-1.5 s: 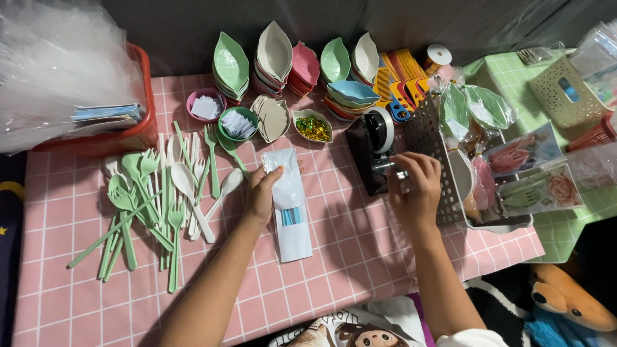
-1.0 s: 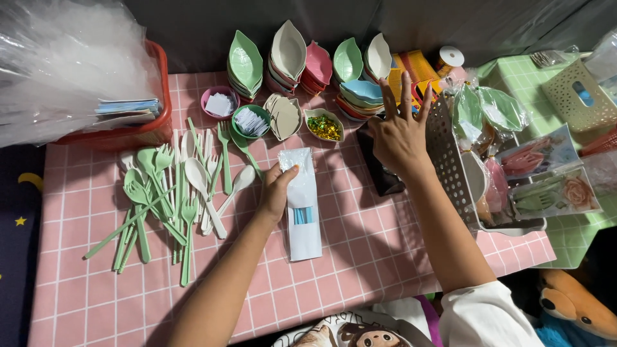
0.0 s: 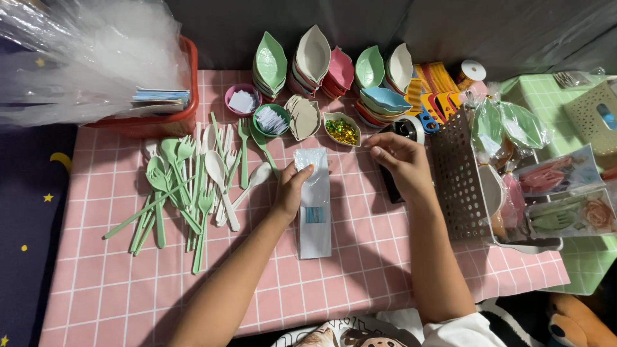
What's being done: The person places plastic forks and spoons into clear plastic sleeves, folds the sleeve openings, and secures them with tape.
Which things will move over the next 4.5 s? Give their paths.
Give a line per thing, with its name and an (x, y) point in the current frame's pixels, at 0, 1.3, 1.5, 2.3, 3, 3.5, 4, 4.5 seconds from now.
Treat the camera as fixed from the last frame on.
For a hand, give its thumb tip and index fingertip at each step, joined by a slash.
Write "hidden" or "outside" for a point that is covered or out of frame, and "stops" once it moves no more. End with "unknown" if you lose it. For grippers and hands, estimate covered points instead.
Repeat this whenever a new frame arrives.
packet of blue cutlery: (313, 202) (317, 207) (315, 206) (319, 205) (421, 201) (608, 215) (571, 181) (556, 181)
piece of clear tape: (361, 147) (315, 170) (315, 169) hidden hidden hidden hidden hidden
left hand: (311, 166)/(315, 166) (317, 167)/(322, 170) (316, 167)/(323, 167) (310, 165)/(320, 161) (330, 178)/(327, 150) (341, 191)/(341, 172) stops
right hand: (366, 148)/(366, 139) (317, 173)/(318, 168) (317, 173)/(319, 165) (319, 174)/(318, 165) (436, 202)/(470, 156) outside (581, 204)/outside (542, 187)/(572, 170)

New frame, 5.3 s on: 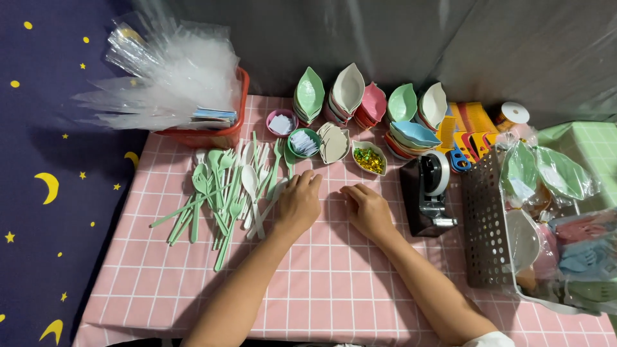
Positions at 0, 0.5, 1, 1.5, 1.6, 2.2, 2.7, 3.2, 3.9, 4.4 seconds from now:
floral backing card: hidden hidden hidden (205, 111) (218, 115) (220, 108) (331, 215) (343, 201) (348, 196) (347, 195)
floral backing card: hidden hidden hidden hidden hidden hidden (320, 198) (314, 189) (192, 137) (205, 113)
left hand: (314, 189)/(319, 182) (238, 130)/(230, 123) (204, 116)/(209, 112) (157, 99)/(193, 89) (166, 90)/(173, 73) (156, 85)/(142, 77) (305, 175)/(301, 168) (308, 186)/(301, 190) (181, 123)/(195, 122) (192, 109)/(196, 109)
right hand: (346, 198)/(341, 192) (344, 195)/(341, 194) (345, 196)/(340, 193) (346, 197)/(340, 193) (347, 197)/(340, 193) (349, 199)/(341, 194) (332, 215)/(324, 196) (335, 197)/(337, 192) (344, 187)/(343, 187) (344, 187)/(342, 187)

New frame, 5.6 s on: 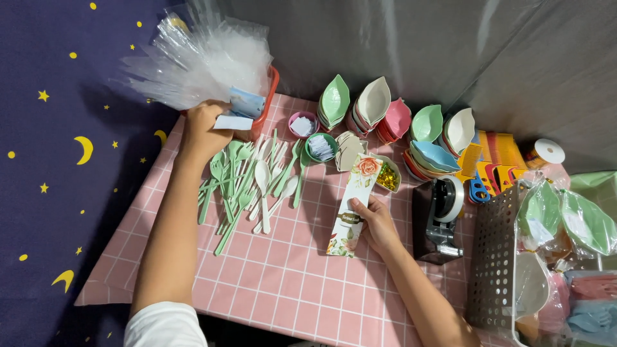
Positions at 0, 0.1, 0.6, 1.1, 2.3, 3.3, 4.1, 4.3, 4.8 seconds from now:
floral backing card: (354, 205) (353, 206) (354, 206) (355, 208) (351, 213) (375, 193) (401, 183) (399, 179) (448, 158)
clear plastic sleeve: hidden hidden (183, 46) (244, 18) (348, 247) (316, 238) (323, 239) (333, 237) (328, 244)
left hand: (231, 117)/(235, 112) (226, 121)/(231, 105) (195, 73)/(186, 50) (207, 18)/(218, 29) (342, 193)/(327, 157) (326, 183)/(331, 178) (336, 186)/(326, 164) (345, 182)/(336, 160) (350, 190)/(340, 169)
right hand: (352, 196)/(350, 197) (352, 196)/(350, 197) (353, 201)/(352, 200) (353, 202)/(352, 198) (342, 202)/(342, 204) (369, 198)/(388, 172) (390, 187)/(396, 180) (388, 186)/(399, 175) (399, 160)/(409, 161)

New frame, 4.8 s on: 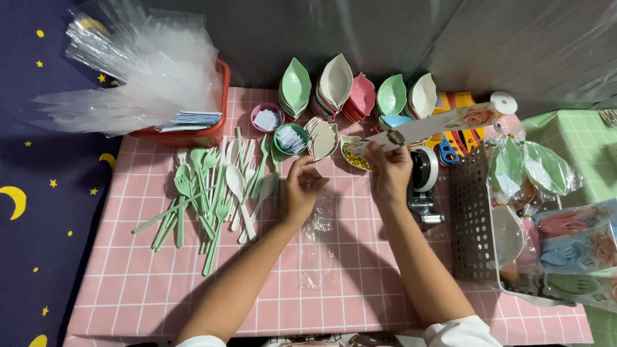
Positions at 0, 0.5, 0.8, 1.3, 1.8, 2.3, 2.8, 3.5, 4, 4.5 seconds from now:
floral backing card: (419, 131) (384, 142) (381, 138) (363, 145) (360, 143) (353, 134) (349, 144) (334, 158) (333, 172) (330, 172)
clear plastic sleeve: (317, 236) (316, 235) (321, 235) (336, 236) (325, 240) (308, 241) (319, 244) (316, 237) (306, 238) (304, 239)
left hand: (328, 179)/(314, 159) (321, 183)/(317, 165) (319, 182)/(313, 173) (325, 179)/(315, 172) (322, 176)/(313, 169) (321, 176)/(312, 166) (327, 180)/(316, 165) (322, 177)/(311, 162) (323, 177)/(311, 160) (322, 178)/(315, 165)
right hand: (372, 141)/(382, 140) (337, 139)/(347, 156) (336, 143)/(346, 158) (329, 161)/(335, 153) (335, 161)/(338, 160) (325, 163)/(332, 163) (341, 152)/(341, 158) (329, 162)/(329, 167) (335, 161)/(338, 164) (333, 162)/(337, 161)

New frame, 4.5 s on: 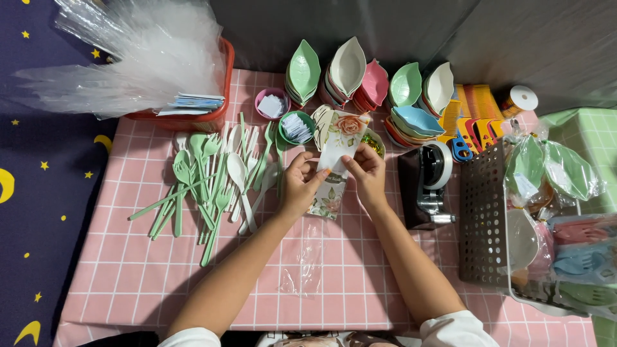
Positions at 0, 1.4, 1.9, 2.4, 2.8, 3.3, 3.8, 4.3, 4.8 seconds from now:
floral backing card: (337, 165) (334, 162) (339, 164) (334, 169) (334, 166) (316, 173) (238, 168) (258, 175) (283, 179)
clear plastic sleeve: (308, 233) (305, 229) (328, 238) (315, 237) (317, 229) (306, 235) (251, 224) (254, 231) (281, 233)
green plastic spoon: (281, 165) (281, 165) (281, 165) (281, 165) (281, 165) (281, 165) (281, 165) (288, 174) (380, 147)
left hand: (328, 170)/(322, 156) (326, 165)/(321, 159) (325, 164)/(325, 160) (319, 162)/(320, 163) (331, 167)/(322, 152) (316, 166)/(302, 146) (233, 160)/(213, 142) (250, 166)/(229, 144) (289, 187)/(278, 157)
right hand: (341, 154)/(345, 153) (341, 154)/(345, 152) (341, 151)/(345, 148) (339, 153)/(340, 154) (341, 150)/(344, 141) (343, 152)/(336, 156) (280, 183)/(273, 168) (312, 185)/(304, 170) (374, 136)/(345, 140)

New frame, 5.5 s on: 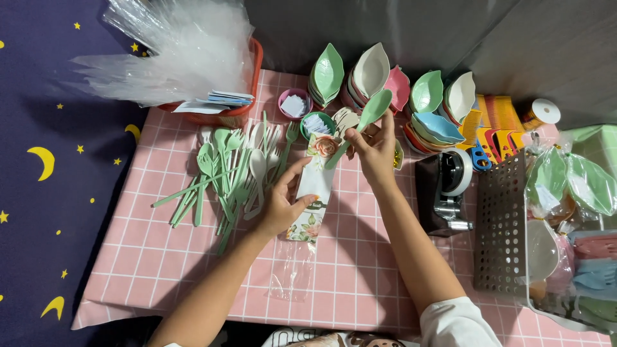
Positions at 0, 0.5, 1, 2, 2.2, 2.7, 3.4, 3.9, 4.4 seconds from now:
floral backing card: (314, 187) (317, 179) (317, 178) (318, 179) (312, 176) (270, 150) (277, 149) (293, 156) (309, 166)
clear plastic sleeve: (299, 241) (313, 233) (303, 229) (298, 226) (290, 221) (261, 200) (271, 199) (281, 206) (285, 210)
green plastic spoon: (359, 128) (342, 141) (336, 148) (323, 176) (315, 180) (272, 156) (278, 157) (292, 165) (310, 172)
green plastic fork: (286, 151) (286, 151) (286, 151) (286, 151) (286, 151) hidden hidden (357, 116) (350, 108)
left hand: (318, 196)/(308, 155) (317, 202)/(310, 152) (315, 197)/(318, 169) (307, 197)/(315, 169) (303, 195)/(312, 165) (263, 169)/(263, 146) (277, 169)/(270, 143) (289, 175)/(291, 162) (301, 185)/(305, 166)
right hand: (349, 129)/(375, 101) (327, 145)/(375, 94) (335, 140)/(361, 103) (341, 140)/(343, 136) (339, 138)/(337, 140) (291, 167)/(289, 160) (288, 179)/(298, 152) (358, 110)/(347, 117) (343, 107)/(393, 66)

